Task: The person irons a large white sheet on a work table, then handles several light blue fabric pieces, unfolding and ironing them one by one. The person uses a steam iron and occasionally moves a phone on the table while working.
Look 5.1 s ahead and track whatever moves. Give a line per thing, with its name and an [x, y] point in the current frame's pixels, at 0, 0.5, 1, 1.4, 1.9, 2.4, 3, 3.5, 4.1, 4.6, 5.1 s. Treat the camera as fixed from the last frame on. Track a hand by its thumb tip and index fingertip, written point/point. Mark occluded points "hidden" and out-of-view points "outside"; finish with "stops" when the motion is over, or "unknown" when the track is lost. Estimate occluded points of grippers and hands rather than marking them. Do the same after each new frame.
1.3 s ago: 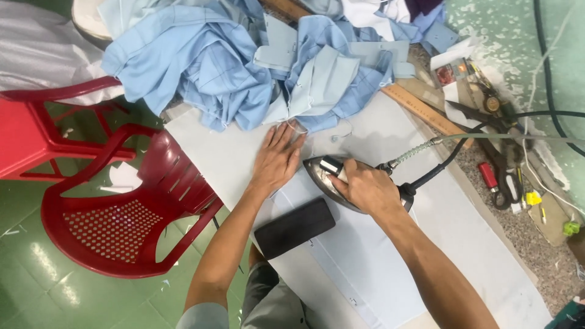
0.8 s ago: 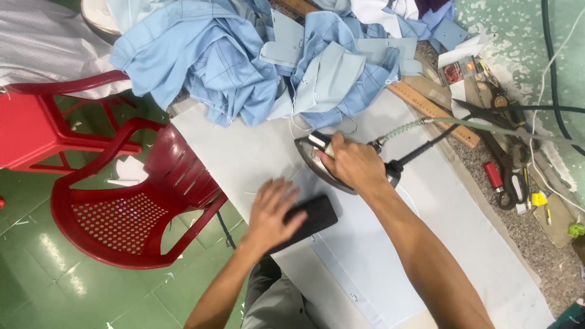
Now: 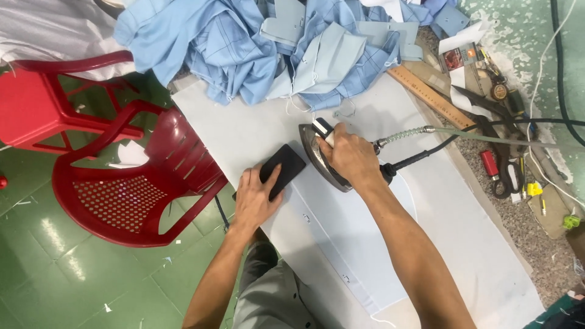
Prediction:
steam iron: [336, 157] [324, 132] [329, 129] [376, 205] [420, 264] [420, 261] [395, 226] [417, 171] [413, 217] [436, 292] [436, 296]
black phone-shaped block: [272, 175] [275, 169] [277, 167] [318, 157] [349, 164] [351, 164] [342, 141] [347, 140] [352, 150] [387, 181] [371, 181]
left hand: [281, 191]/[280, 166] [285, 184]/[281, 159] [284, 185]/[283, 159] [316, 177]/[333, 156] [350, 184]/[364, 164] [352, 185]/[364, 164] [350, 158]/[357, 135] [356, 155]/[362, 132] [354, 169]/[371, 151] [384, 206]/[408, 190] [364, 198]/[386, 185]
right hand: [319, 141]/[339, 144] [308, 115]/[328, 120] [311, 112]/[331, 117] [379, 181]/[386, 194] [430, 249]/[441, 254] [405, 285]/[429, 272] [393, 210]/[403, 209] [419, 148]/[427, 155] [422, 195]/[425, 208] [451, 273]/[449, 284] [453, 277]/[452, 288]

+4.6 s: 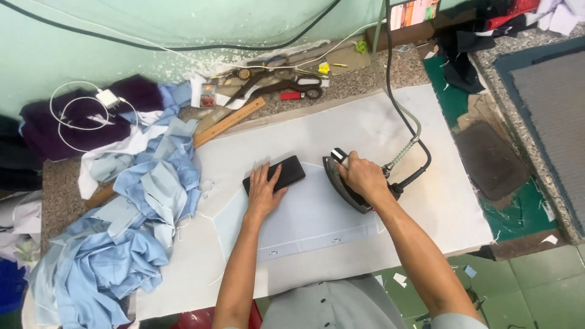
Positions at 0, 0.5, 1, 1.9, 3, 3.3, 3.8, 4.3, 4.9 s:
steam iron: [353, 182] [353, 184] [338, 206] [209, 269] [210, 278] [200, 272] [212, 275] [249, 266] [214, 246]
black phone-shaped block: [274, 176] [274, 186] [235, 167] stops
left hand: [286, 189]/[280, 166] [279, 199]/[274, 179] [290, 239]/[276, 223] [197, 286]/[172, 285] [193, 290]/[169, 290] [193, 290]/[168, 290] [195, 287]/[172, 287] [222, 270]/[206, 256] [201, 275]/[186, 259]
right hand: [338, 167]/[352, 168] [338, 168]/[354, 168] [323, 208]/[337, 195] [194, 271]/[208, 257] [192, 277]/[209, 264] [181, 272]/[198, 259] [189, 278]/[204, 265] [227, 265]/[246, 252] [195, 234]/[215, 230]

